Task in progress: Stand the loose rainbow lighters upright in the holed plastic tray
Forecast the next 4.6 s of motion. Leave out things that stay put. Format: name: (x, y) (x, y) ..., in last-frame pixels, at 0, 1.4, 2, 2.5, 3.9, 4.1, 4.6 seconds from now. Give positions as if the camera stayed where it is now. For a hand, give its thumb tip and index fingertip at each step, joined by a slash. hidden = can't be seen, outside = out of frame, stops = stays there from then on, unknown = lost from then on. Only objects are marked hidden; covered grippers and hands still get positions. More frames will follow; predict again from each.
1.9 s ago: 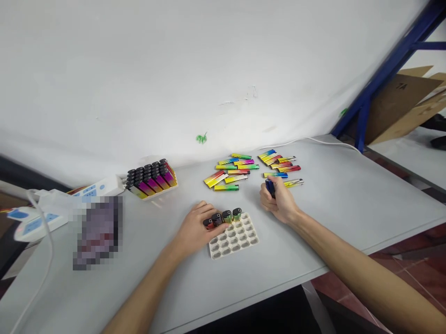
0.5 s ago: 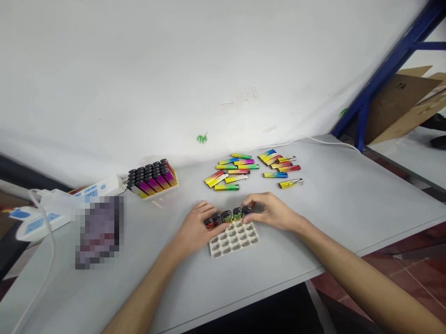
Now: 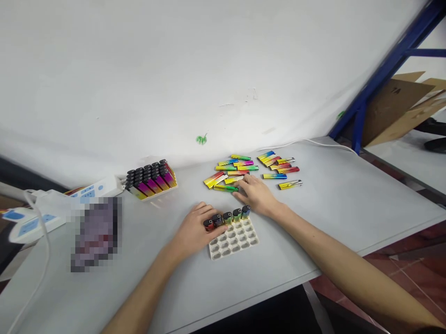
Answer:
green and yellow lighter: (226, 188) (262, 185) (252, 179) (219, 231) (208, 232) stops
silver and yellow lighter: (290, 185) (290, 185) (290, 185) (290, 185) (297, 177) (273, 181) (271, 190)
left hand: (228, 226)/(224, 219) (227, 226)/(223, 220) (224, 231)/(222, 217) (210, 240)/(212, 228) (214, 234)/(208, 226) (214, 234)/(207, 231) (212, 234)/(206, 232)
right hand: (235, 194)/(235, 188) (259, 171)/(264, 194) (252, 177)/(250, 187) (225, 238)/(225, 223) (291, 175)/(290, 178) (275, 165)/(265, 183) (268, 178)/(272, 198)

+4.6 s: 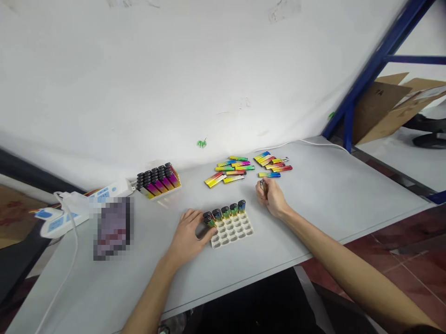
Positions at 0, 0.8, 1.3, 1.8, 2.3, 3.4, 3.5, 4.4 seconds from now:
silver and yellow lighter: (264, 187) (261, 188) (260, 204) (219, 220) stops
silver and yellow lighter: (233, 179) (233, 179) (233, 179) (233, 179) (233, 179) (252, 183) (253, 185) (257, 183)
right hand: (261, 176)/(265, 194) (260, 176)/(259, 196) (260, 208)/(259, 198) (219, 223)/(223, 219) (241, 179)/(241, 176) (249, 175)/(249, 181) (248, 175)/(249, 180) (255, 171)/(260, 189)

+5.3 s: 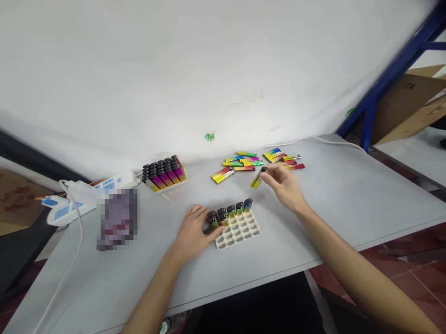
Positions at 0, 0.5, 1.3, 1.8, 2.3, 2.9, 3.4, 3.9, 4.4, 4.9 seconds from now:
silver and yellow lighter: (259, 177) (232, 216) stops
silver and yellow lighter: (224, 176) (224, 176) (224, 176) (235, 180) (244, 180) (261, 184) (261, 184) (259, 186) (260, 205) (242, 211)
right hand: (261, 175)/(264, 173) (239, 221)/(237, 214) (240, 174)/(235, 169) (247, 184)/(246, 182) (253, 179)/(255, 180) (258, 173)/(262, 193) (259, 171)/(263, 193) (259, 172)/(250, 183) (261, 205)/(264, 198) (244, 215)/(244, 209)

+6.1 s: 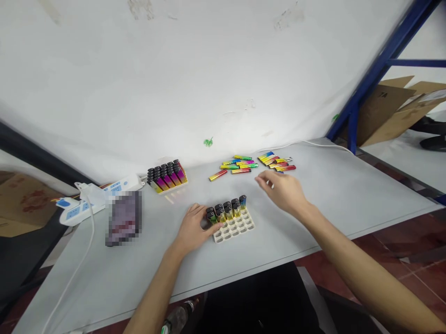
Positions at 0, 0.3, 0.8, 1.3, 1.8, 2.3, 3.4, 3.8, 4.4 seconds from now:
blue and yellow lighter: (272, 173) (272, 173) (265, 167) (262, 179) (265, 182) (265, 182) (250, 198) (247, 199) (253, 183)
left hand: (221, 223)/(213, 218) (221, 223)/(212, 218) (221, 223)/(213, 217) (219, 223)/(213, 217) (219, 224)/(213, 217) (219, 224)/(214, 217) (221, 223)/(214, 216) (219, 223)/(213, 216) (217, 240)/(206, 216)
right hand: (258, 180)/(259, 182) (278, 177)/(278, 174) (261, 167)/(266, 170) (262, 166)/(260, 184) (263, 172)/(267, 188) (264, 171)/(265, 188) (250, 205)/(251, 198) (247, 207)/(253, 201) (290, 159)/(286, 154)

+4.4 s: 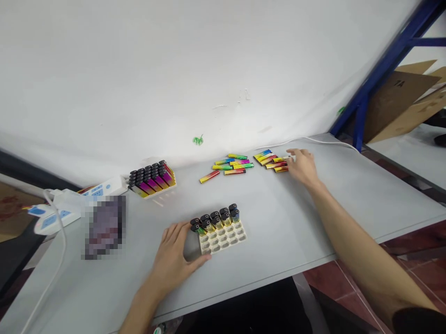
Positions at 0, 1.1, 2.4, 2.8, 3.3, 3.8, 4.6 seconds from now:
white holed plastic tray: (222, 237) (231, 215) stops
silver and yellow lighter: (283, 159) (258, 172) (264, 184) (262, 184) (225, 209) (217, 211) (216, 211)
left hand: (206, 251)/(195, 225) (223, 229)/(210, 198) (223, 229)/(210, 203) stops
right hand: (289, 159)/(285, 154) (252, 168)/(254, 172) (261, 172)/(264, 193) (263, 170)/(256, 188) (222, 218)/(221, 209) (217, 203)/(228, 206) (260, 158)/(273, 158)

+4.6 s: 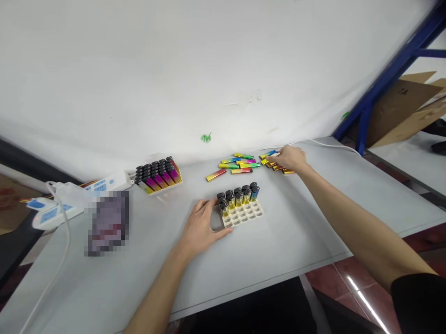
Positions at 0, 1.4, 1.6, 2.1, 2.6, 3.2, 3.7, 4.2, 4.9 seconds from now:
silver and yellow lighter: (270, 159) (264, 173) (268, 176) (271, 175) (269, 177) (257, 194) (235, 211) stops
left hand: (230, 228)/(219, 200) (230, 228)/(217, 202) (230, 227)/(217, 201) (230, 227)/(217, 202) (230, 227)/(217, 202) (231, 229)/(219, 200) (229, 233)/(219, 202) (229, 234)/(219, 204) (231, 219)/(226, 195)
right hand: (267, 158)/(279, 159) (265, 165)/(263, 178) (269, 162)/(271, 185) (270, 163)/(275, 183) (271, 162)/(272, 183) (255, 195)/(260, 192) (237, 218)/(239, 215) (233, 212)/(238, 214) (262, 153)/(277, 153)

